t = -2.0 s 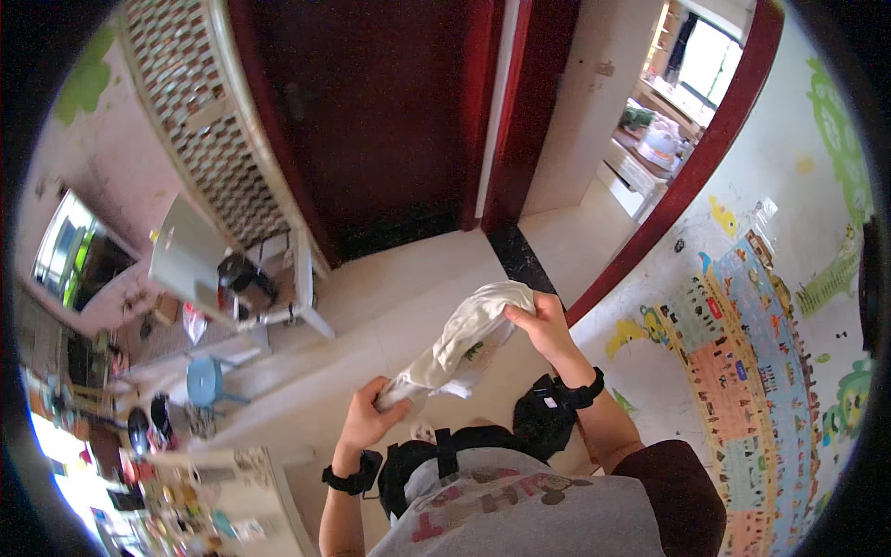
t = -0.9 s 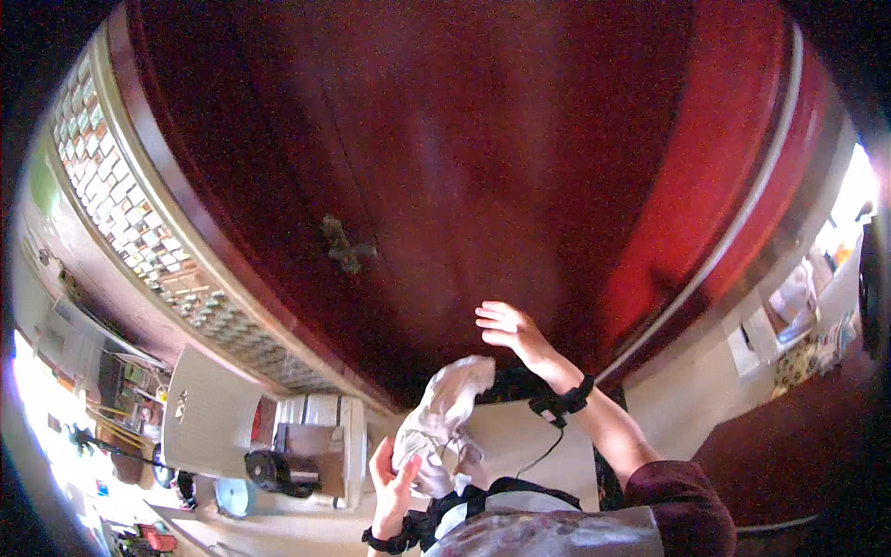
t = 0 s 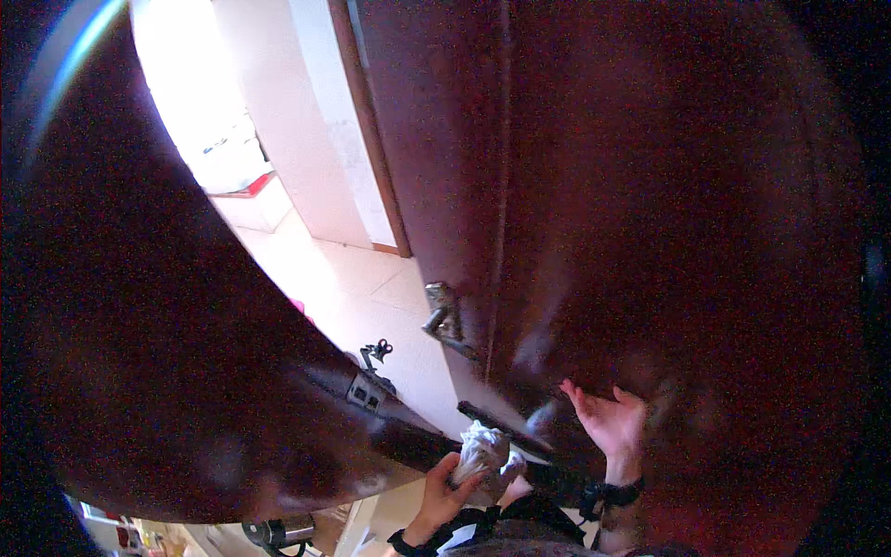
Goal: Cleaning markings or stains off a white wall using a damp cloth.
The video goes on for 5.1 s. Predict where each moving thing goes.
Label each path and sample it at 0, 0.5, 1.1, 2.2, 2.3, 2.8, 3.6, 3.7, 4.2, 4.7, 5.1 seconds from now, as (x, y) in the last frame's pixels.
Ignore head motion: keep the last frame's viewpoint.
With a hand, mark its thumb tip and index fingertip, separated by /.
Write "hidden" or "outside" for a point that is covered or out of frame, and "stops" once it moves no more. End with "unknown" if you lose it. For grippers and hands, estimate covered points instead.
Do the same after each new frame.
white cloth: (483, 457) (504, 348) (429, 252) (364, 153) (361, 152) (306, 174) (277, 176) (275, 172) (276, 139) (272, 119) (272, 138)
dark red wooden door: (599, 237) (650, 203) (226, 92) stops
left hand: (482, 476)/(473, 466) (512, 357)/(503, 355) (450, 248)/(442, 252) (365, 153)/(362, 159) (361, 153)/(358, 159) (312, 150)/(307, 153) (273, 156)/(267, 159) (271, 155)/(265, 158) (259, 141)/(257, 140) (259, 139)/(258, 141) (265, 145)/(265, 148)
right hand: (618, 386)/(576, 386) (642, 317)/(618, 316) (543, 220)/(540, 222) (422, 142)/(421, 142) (413, 142)/(412, 142) (311, 186)/(310, 191) (283, 192)/(283, 193) (281, 186)/(282, 186) (298, 136)/(297, 134) (276, 120)/(279, 115) (280, 132)/(282, 127)

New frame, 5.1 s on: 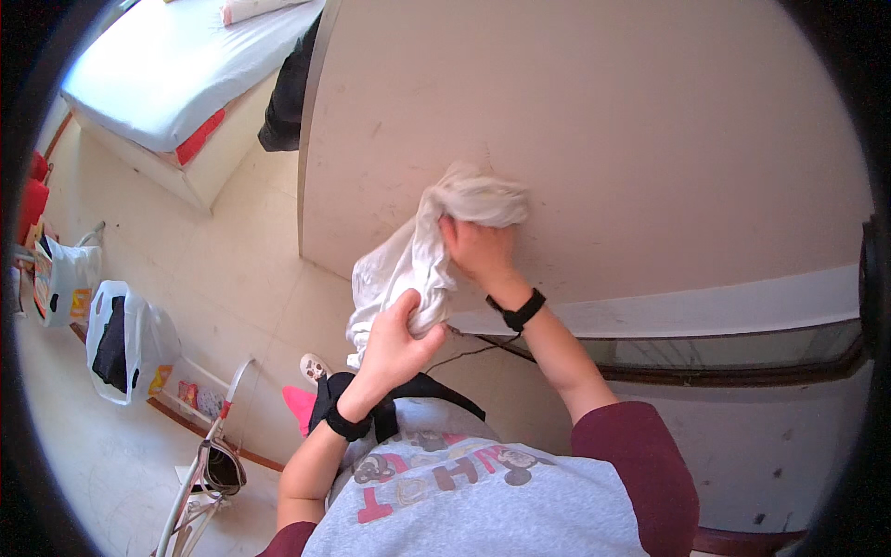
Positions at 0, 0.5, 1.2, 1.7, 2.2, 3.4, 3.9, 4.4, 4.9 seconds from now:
white cloth: (425, 244) (438, 241) (434, 229) (438, 223) (428, 231) (441, 231) (508, 272) (420, 294) (298, 371)
left hand: (437, 324)/(421, 313) (453, 318)/(434, 306) (461, 322)/(447, 304) (459, 317)/(445, 298) (455, 313)/(441, 289) (450, 332)/(442, 310) (495, 390)/(487, 368) (433, 335)/(413, 304) (302, 391)/(305, 396)
right hand: (446, 213)/(452, 190) (449, 209)/(460, 189) (445, 198)/(467, 173) (445, 202)/(466, 177) (438, 198)/(461, 173) (462, 212)/(475, 186) (584, 257)/(576, 220) (470, 324)/(456, 305) (414, 321)/(415, 322)

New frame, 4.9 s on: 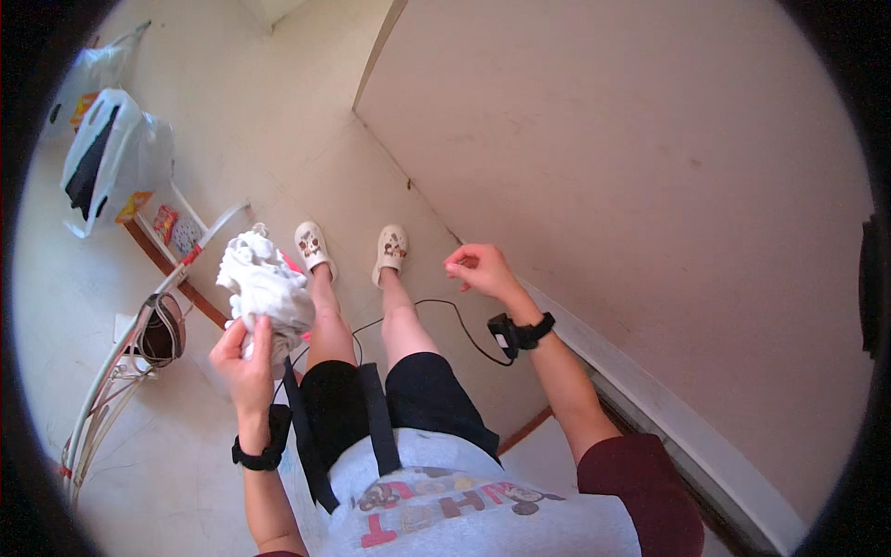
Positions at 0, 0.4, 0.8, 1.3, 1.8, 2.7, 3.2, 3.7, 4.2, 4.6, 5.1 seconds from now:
white cloth: (266, 285) (265, 314) (275, 328) (280, 318) (269, 307) (270, 302) (269, 305) (240, 296) (209, 216) (219, 48) outside
black and gold battery: (409, 184) (409, 184) (409, 184) (395, 186) (359, 165) (326, 179) (307, 203) (307, 219) (354, 104) outside outside
left hand: (261, 319)/(264, 324) (233, 365)/(237, 359) (263, 398)/(248, 384) (264, 389)/(249, 376) (252, 350)/(257, 350) (258, 343)/(267, 339) (259, 341)/(266, 337) (242, 322)/(246, 325) (198, 223)/(208, 230) (193, 53)/(206, 57) outside
right hand: (450, 265)/(450, 266) (415, 225)/(416, 224) (414, 195)/(419, 195) (397, 192)/(400, 194) (377, 175)/(368, 179) (345, 193)/(342, 188) (331, 205)/(329, 196) (338, 213)/(328, 225) (371, 108)/(356, 116) outside outside

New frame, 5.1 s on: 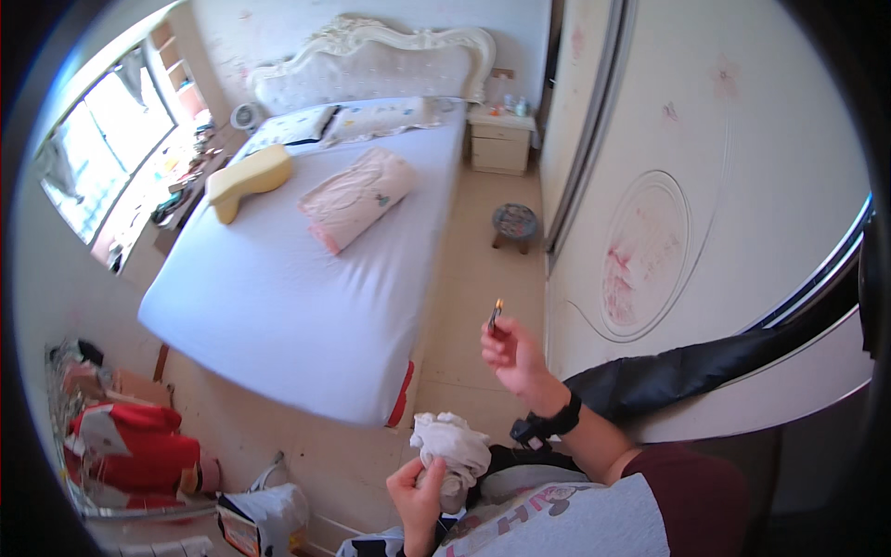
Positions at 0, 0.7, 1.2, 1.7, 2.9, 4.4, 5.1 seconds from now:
white cloth: (451, 451) (470, 250) (489, 125) (485, 89) (483, 106) stops
black and gold battery: (496, 315) (555, 204) (548, 145) (519, 101) hidden (503, 136) hidden
left hand: (439, 459)/(441, 466) (465, 246)/(464, 254) (475, 118)/(479, 125) (481, 88)/(483, 93) (482, 102)/(480, 104) stops
right hand: (500, 321)/(496, 331) (558, 206)/(555, 210) (548, 147)/(546, 150) (520, 101)/(520, 104) (497, 142)/(496, 143) (503, 137)/(506, 136) (505, 151)/(503, 152)

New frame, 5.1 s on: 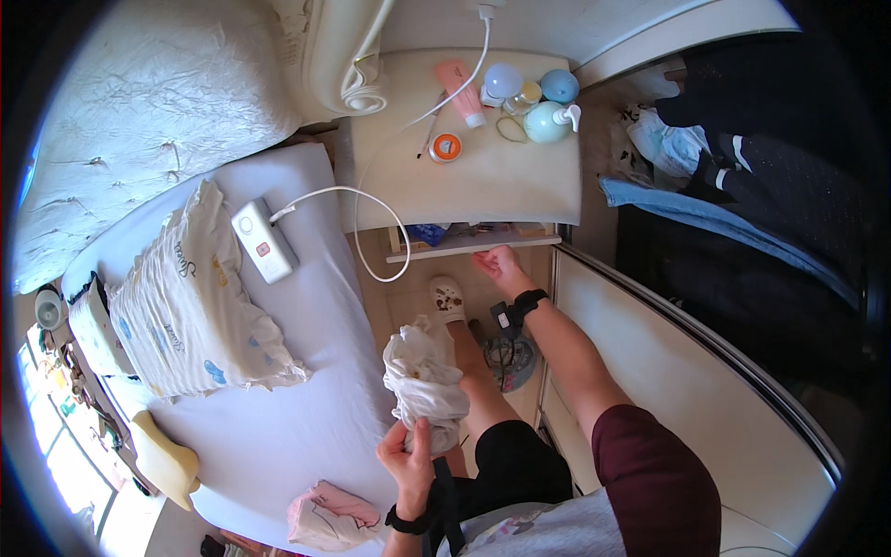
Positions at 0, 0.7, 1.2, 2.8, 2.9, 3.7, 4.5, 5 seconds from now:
white cloth: (425, 382) (433, 395) (534, 472) (573, 536) (567, 537) (547, 472) (537, 549) outside
cream nightstand drawer: (471, 246) (470, 222) (470, 222) hidden hidden hidden hidden hidden
small blue cartoon stool: (507, 362) (507, 362) (507, 362) (507, 362) (507, 362) (495, 367) (491, 454) (478, 542)
left hand: (422, 418)/(423, 425) (426, 434)/(428, 438) (500, 503)/(485, 499) (582, 544)/(570, 542) (580, 543)/(570, 539) (560, 504)/(552, 511) outside outside
right hand: (488, 255)/(481, 251) (477, 234)/(476, 227) (546, 355)/(547, 354) (507, 459)/(502, 457) (506, 458)/(499, 456) (483, 392)/(482, 400) (477, 476)/(474, 474) (469, 553)/(468, 551)

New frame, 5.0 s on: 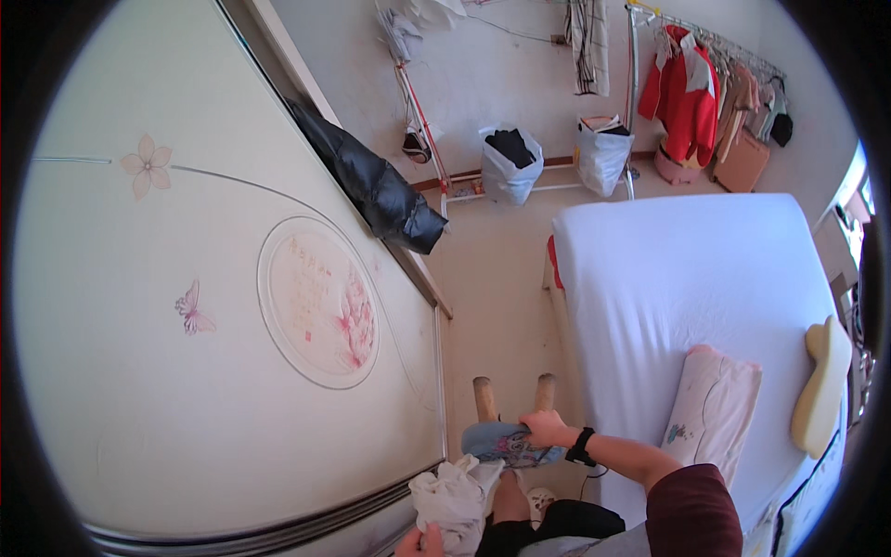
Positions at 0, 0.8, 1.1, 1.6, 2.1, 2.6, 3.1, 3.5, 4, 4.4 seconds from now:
white cloth: (451, 504) (450, 192) (445, 134) (400, 119) (357, 143) (337, 171) (319, 196) (318, 233) (338, 248) (350, 259)
small blue cartoon stool: (511, 440) (504, 231) (503, 193) (468, 152) (411, 152) (381, 166) (370, 183) (389, 206) (398, 210) (402, 218)
left hand: (427, 522)/(430, 541) (437, 189)/(441, 197) (425, 132)/(432, 136) (383, 122)/(391, 124) (341, 147)/(348, 148) (328, 175)/(338, 172) (312, 201)/(320, 196) (313, 227)/(319, 224) (323, 233)/(324, 234) (336, 243)/(330, 249)
right hand: (526, 436)/(526, 425) (521, 230)/(521, 222) (515, 189)/(517, 183) (477, 146)/(479, 143) (418, 145)/(418, 143) (384, 162)/(383, 161) (374, 178)/(372, 179) (393, 205)/(394, 205) (406, 219)/(408, 220) (409, 223)/(411, 226)

